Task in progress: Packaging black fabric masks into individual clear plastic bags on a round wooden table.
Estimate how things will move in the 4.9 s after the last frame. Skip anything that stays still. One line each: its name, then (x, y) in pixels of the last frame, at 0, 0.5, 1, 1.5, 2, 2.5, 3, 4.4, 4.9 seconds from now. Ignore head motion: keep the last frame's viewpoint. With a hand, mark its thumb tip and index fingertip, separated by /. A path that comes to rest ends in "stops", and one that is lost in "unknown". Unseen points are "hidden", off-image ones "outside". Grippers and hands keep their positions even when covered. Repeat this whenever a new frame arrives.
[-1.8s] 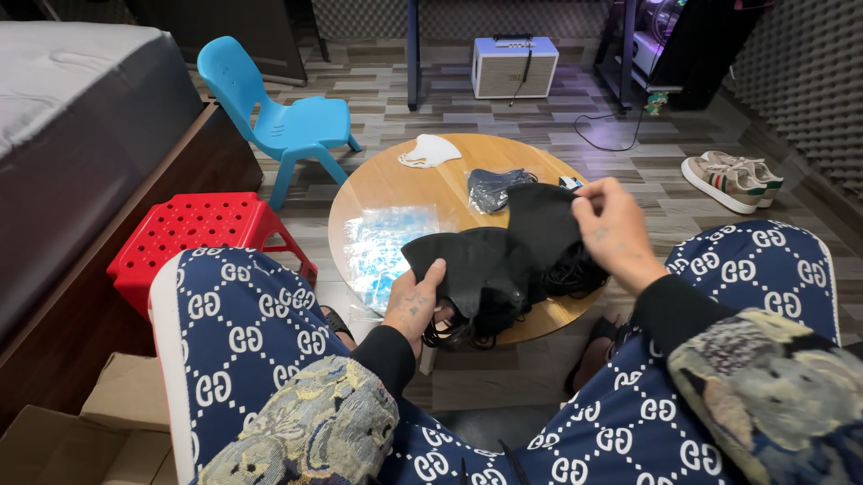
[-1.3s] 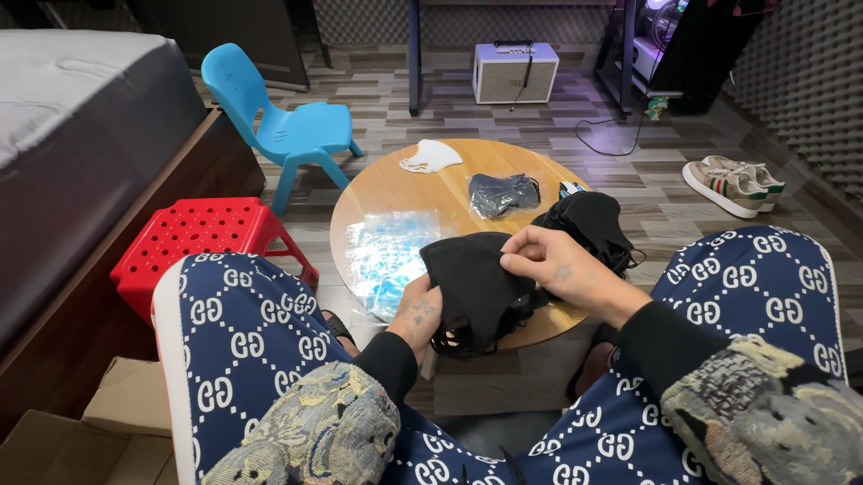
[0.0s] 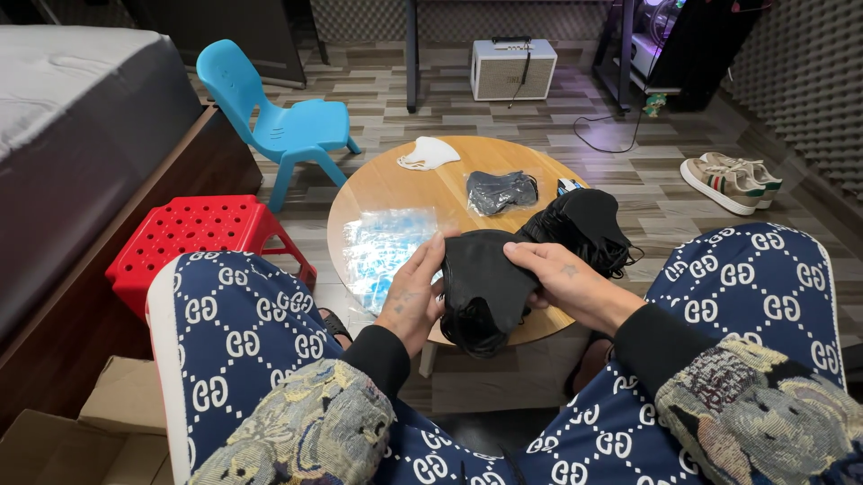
stack of black masks: (485, 286) (480, 288) (459, 291) (464, 292) (451, 283) (469, 300) (479, 290) (485, 278) (458, 287)
black fabric mask: hidden hidden (497, 250) (505, 247) (545, 248) (476, 279) (481, 280) hidden hidden
left hand: (442, 237)/(458, 232) (484, 255)/(476, 270) (458, 263)/(448, 276) (462, 266)/(452, 276) (444, 254)/(435, 264) (463, 251)/(461, 264) (469, 250)/(468, 264) (488, 255)/(475, 258) (452, 266)/(445, 274)
right hand: (505, 246)/(496, 270) (493, 240)/(488, 255) (511, 271)/(520, 237) (526, 254)/(535, 237) (564, 222)/(564, 221) (501, 262)/(507, 258) (496, 253)/(502, 247) (497, 233)/(495, 239) (510, 259)/(518, 240)

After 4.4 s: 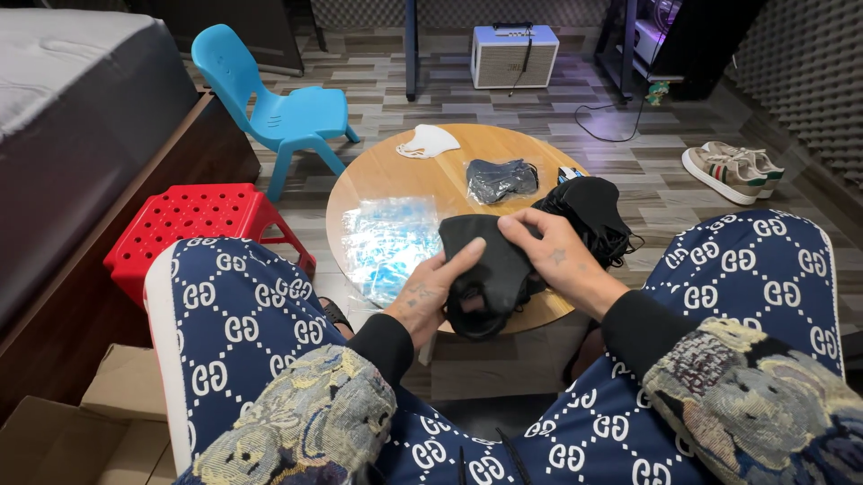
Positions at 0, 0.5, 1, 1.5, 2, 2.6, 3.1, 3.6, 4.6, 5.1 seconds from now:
stack of black masks: (485, 267) (458, 276) (460, 279) (452, 267) (464, 284) (475, 271) (486, 280) (489, 276) (515, 263) (512, 264)
black fabric mask: hidden (499, 241) (503, 238) (530, 241) (468, 263) (477, 258) hidden hidden hidden hidden
left hand: (489, 244)/(476, 247) (453, 255)/(446, 264) (451, 259)/(447, 266) (448, 248)/(440, 255) (468, 259)/(463, 258) (440, 201)/(462, 235) (482, 246)/(483, 260) (444, 223)/(462, 219) (428, 230)/(421, 238) (384, 274)/(359, 266)
right hand: (498, 222)/(495, 229) (511, 248)/(519, 230) (521, 252)/(530, 222) (559, 210)/(554, 213) (505, 250)/(507, 246) (511, 249)/(514, 240) (498, 238)/(495, 251) (503, 236)/(490, 257) (511, 240)/(510, 243) (515, 244)/(514, 249)

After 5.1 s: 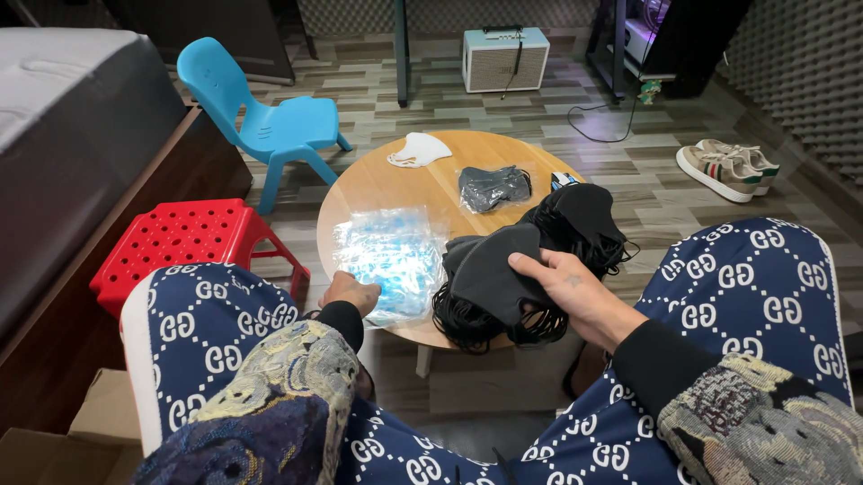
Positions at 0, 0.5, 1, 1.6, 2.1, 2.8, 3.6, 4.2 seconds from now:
stack of black masks: (503, 279) (501, 281) (516, 272) (510, 304) (555, 221) (514, 278) (499, 270) (485, 275)
clear plastic bag: (388, 260) (388, 260) (411, 224) (459, 287) (479, 290) (477, 305) (488, 279) (482, 278)
left hand: (376, 289)/(350, 281) (383, 284)/(372, 280) (407, 221)/(400, 204) (443, 254)/(439, 255) (468, 274)/(462, 263) (488, 280)/(484, 263) (457, 247)/(444, 238) (473, 250)/(459, 253)
right hand: (505, 259)/(505, 262) (500, 261)/(502, 262) (511, 247)/(507, 253) (499, 291)/(502, 286) (552, 195)/(549, 183) (517, 276)/(513, 272) (531, 266)/(516, 266) (531, 241)/(521, 249)

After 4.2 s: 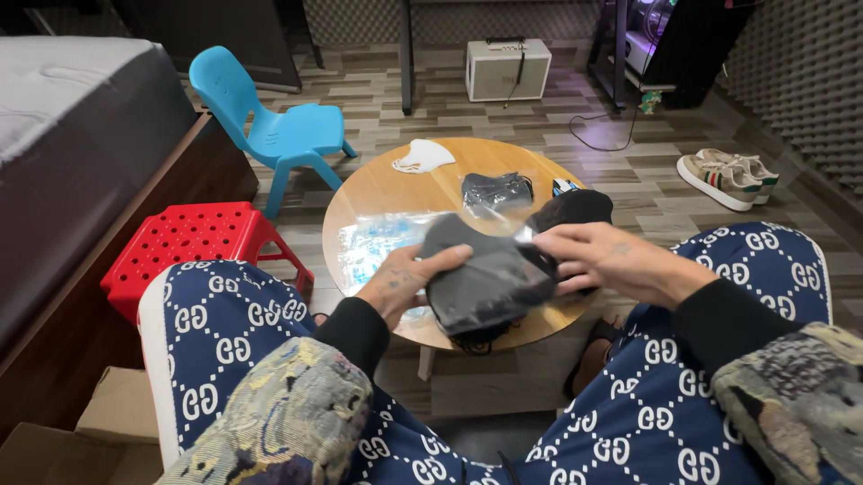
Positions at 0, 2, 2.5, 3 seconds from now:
left hand: (477, 249)/(462, 252) (448, 245)/(446, 245) stops

